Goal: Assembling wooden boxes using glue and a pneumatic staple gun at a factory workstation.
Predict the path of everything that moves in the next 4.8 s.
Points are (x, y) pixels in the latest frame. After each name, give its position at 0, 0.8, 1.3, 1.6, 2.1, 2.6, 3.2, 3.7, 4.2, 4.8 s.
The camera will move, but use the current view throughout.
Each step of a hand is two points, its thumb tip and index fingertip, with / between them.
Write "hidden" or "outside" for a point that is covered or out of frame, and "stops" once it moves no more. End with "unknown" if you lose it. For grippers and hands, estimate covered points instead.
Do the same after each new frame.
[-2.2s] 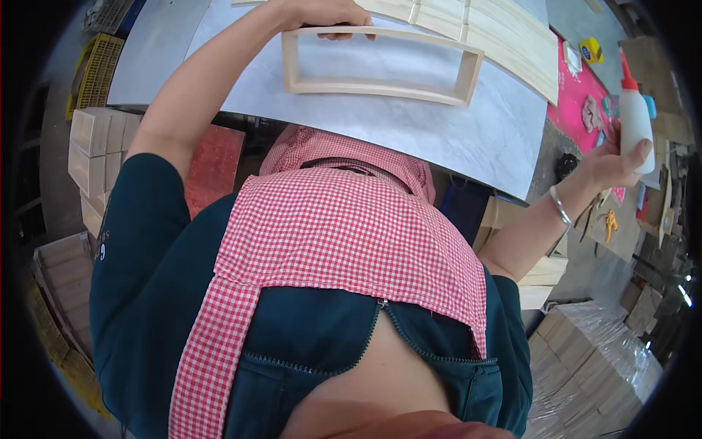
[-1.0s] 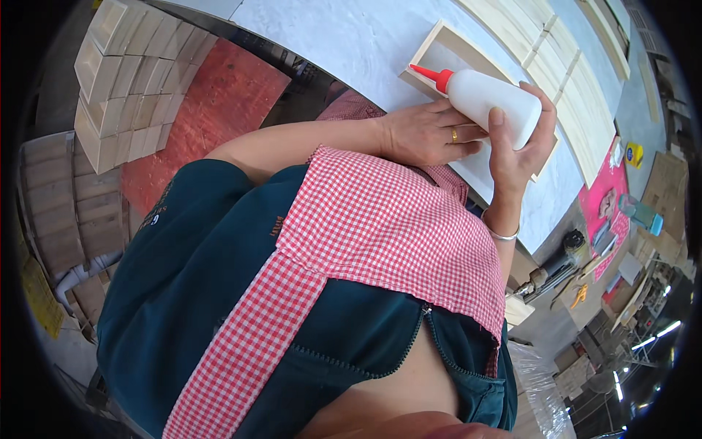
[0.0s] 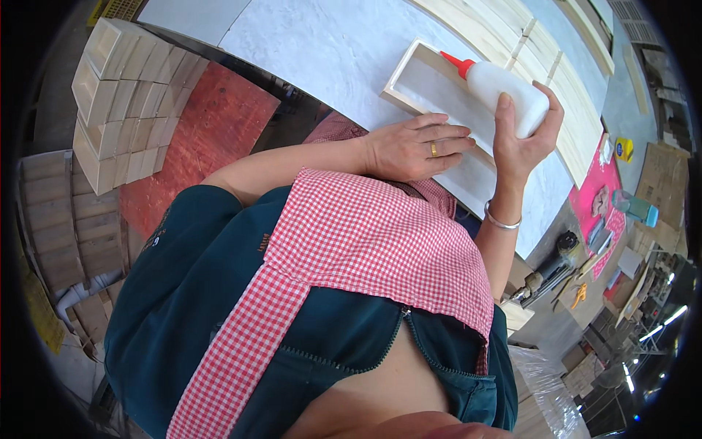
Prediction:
white glue bottle with red nozzle: (503, 94) (565, 189) (560, 210) (548, 235) (477, 152) (482, 156) (534, 221) (547, 235) (588, 194) (592, 188)
left hand: (443, 161)/(457, 155) (434, 163)/(453, 154) (433, 162)/(452, 154) (433, 161)/(451, 152) (436, 169)/(447, 162) (434, 172)/(444, 160) (432, 171)/(441, 159) (427, 171)/(440, 160) (423, 169)/(434, 158) (400, 157)/(412, 149)
right hand: (500, 96)/(535, 85) (563, 188)/(585, 191) (561, 211)/(581, 214) (550, 236)/(571, 238) (481, 160)/(515, 147) (480, 159)/(516, 147) (537, 222)/(559, 222) (551, 235)/(568, 237) (588, 201)/(595, 209) (597, 185)/(599, 190)

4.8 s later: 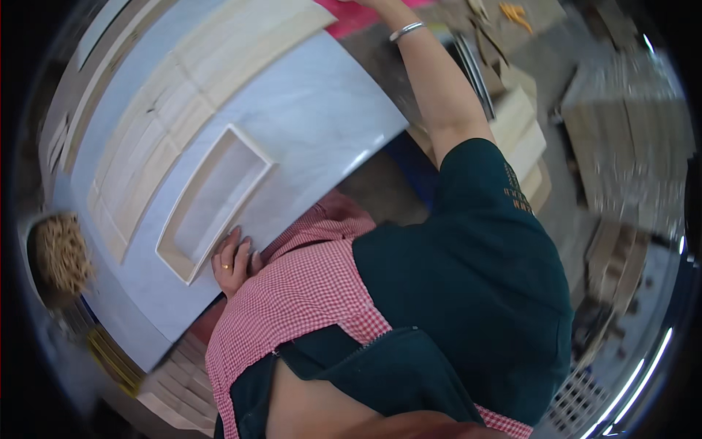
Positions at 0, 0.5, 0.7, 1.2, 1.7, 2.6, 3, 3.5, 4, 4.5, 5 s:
white glue bottle with red nozzle: (336, 7) outside stops
thin rectangular wooden panel: hidden (511, 130) (511, 124) (534, 63) (207, 194) (204, 212) (208, 205) (212, 201) (212, 198) (209, 205) (208, 202)
left hand: (258, 252)/(252, 242) (252, 244)/(247, 233) (253, 246)/(247, 234) (253, 246)/(248, 240) (205, 274)/(195, 272) (197, 270)/(191, 269) (197, 275)/(192, 274) (196, 276)/(189, 274) (196, 282)/(188, 280) (257, 205)/(230, 190) (261, 193)/(237, 180)
right hand: outside (512, 135)/(520, 151) (489, 126)/(502, 143) (505, 96)/(517, 93) (268, 177)/(197, 161) (263, 159)/(199, 162) (249, 146)/(213, 135) (297, 149)/(295, 146) (294, 153)/(290, 153) (253, 131)/(249, 125) (250, 132)/(250, 127)

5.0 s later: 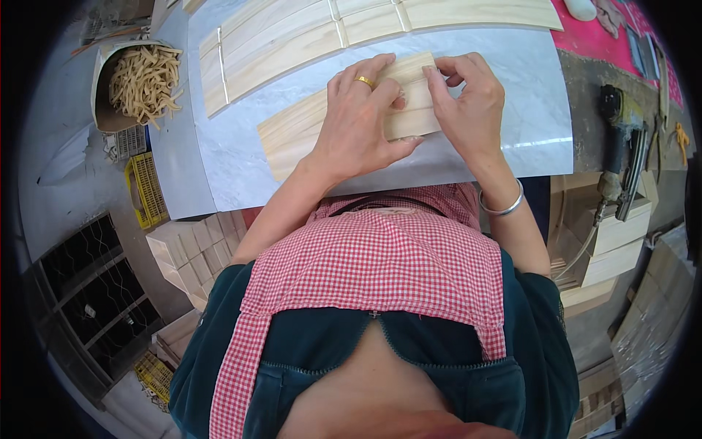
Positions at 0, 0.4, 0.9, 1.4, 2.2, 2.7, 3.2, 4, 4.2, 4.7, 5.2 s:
rectangular wooden box frame: (351, 126) (351, 128) (360, 129) (360, 128) (365, 125) (373, 123) (372, 122) (371, 123) (370, 123) (377, 122) (378, 124)
thin rectangular wooden panel: (349, 115) (350, 117) (357, 117) (356, 119) (354, 117) (361, 116) (360, 116) (359, 118) (359, 118) (366, 117) (367, 119)
pneumatic staple gun: (623, 139) (623, 139) (623, 139) (623, 139) (637, 124) (526, 181) (495, 175) (486, 137) (488, 133) (466, 71) (458, 65)
left hand: (410, 137)/(395, 111) (412, 137)/(394, 114) (411, 132)/(390, 114) (413, 130)/(393, 112) (439, 126)/(419, 87) (443, 124)/(426, 92) (440, 127)/(425, 92) (441, 124)/(426, 86) (442, 123)/(426, 83) (443, 117)/(428, 80) (442, 121)/(428, 86)
right hand: (434, 73)/(436, 69) (435, 73)/(438, 69) (466, 133)/(463, 123) (465, 132)/(462, 127) (626, 135)/(639, 142) (531, 192)/(545, 193) (500, 188)/(515, 193) (492, 156)/(507, 165) (494, 152)/(508, 162) (483, 91)/(505, 106) (477, 86)/(499, 101)

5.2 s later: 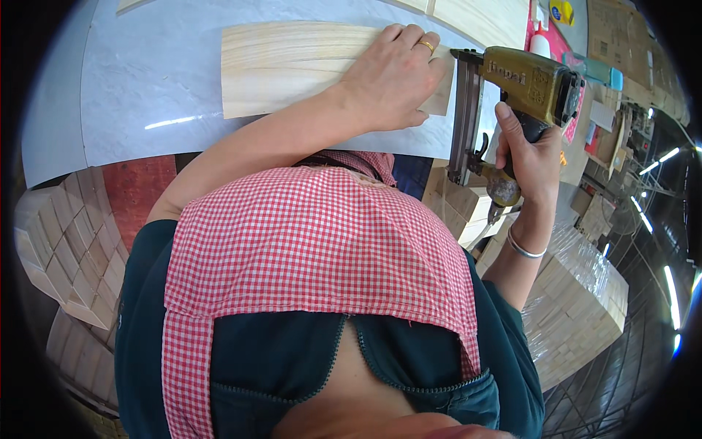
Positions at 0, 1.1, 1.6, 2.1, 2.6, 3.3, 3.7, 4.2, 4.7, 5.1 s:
rectangular wooden box frame: (335, 75) (416, 76) (416, 75) (394, 66) (399, 62) (397, 60) (393, 61) (406, 64) (405, 61) (422, 67)
thin rectangular wooden panel: (335, 67) (420, 64) (419, 63) (407, 55) (410, 51) (406, 47) (402, 47) (418, 57) (417, 54) (428, 65)
pneumatic staple gun: (516, 99) (492, 160) (489, 162) (447, 158) (413, 153) (406, 110) (412, 96) (441, 40) (440, 32) (518, 76)
left hand: (416, 99)/(424, 67) (351, 92)/(350, 55) (352, 97)/(350, 57) (329, 102)/(332, 53) (337, 95)/(342, 47) (343, 87)/outside (345, 90)/outside (354, 52)/outside (366, 60)/(343, 10) (395, 87)/(395, 35)
right hand: (498, 106)/(499, 119) (469, 168)/(475, 174) (468, 167)/(470, 169) (430, 172)/(439, 169) (394, 175)/(410, 157) (397, 130)/(412, 128) (398, 125)/(417, 123) (430, 72)/(447, 74) (436, 63)/(454, 74) (509, 88)/(513, 102)

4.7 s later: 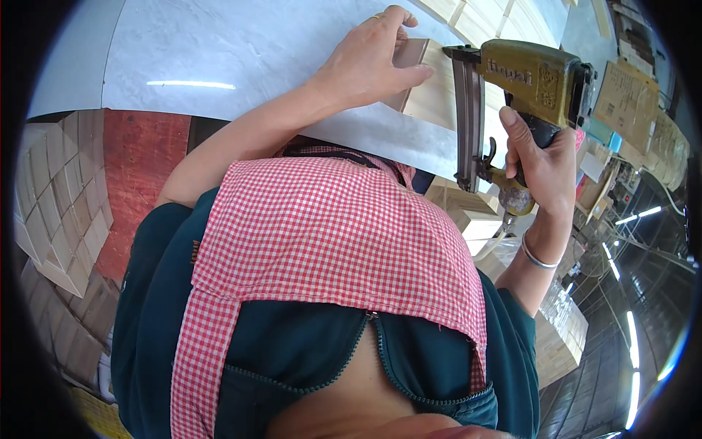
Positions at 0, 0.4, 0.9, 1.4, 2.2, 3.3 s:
rectangular wooden box frame: (466, 99) (476, 107) (463, 101) (464, 101) (187, 49) (38, 224)
thin rectangular wooden panel: (478, 97) (481, 106) (468, 101) (469, 102) (183, 47) (32, 226)
pneumatic staple gun: (518, 97) (548, 137) (544, 137) (544, 137) (524, 158) hidden
left hand: (434, 86)/(427, 34) (447, 116)/(464, 73) (445, 116)/(468, 90) (444, 115)/(471, 90) (161, 84)/(163, 53) (49, 255)/(48, 254)
right hand: (502, 115)/(507, 124) (538, 144)/(536, 154) (533, 142)/(529, 151) (537, 145)/(534, 155) (517, 161)/(526, 164) (538, 109)/(547, 115)

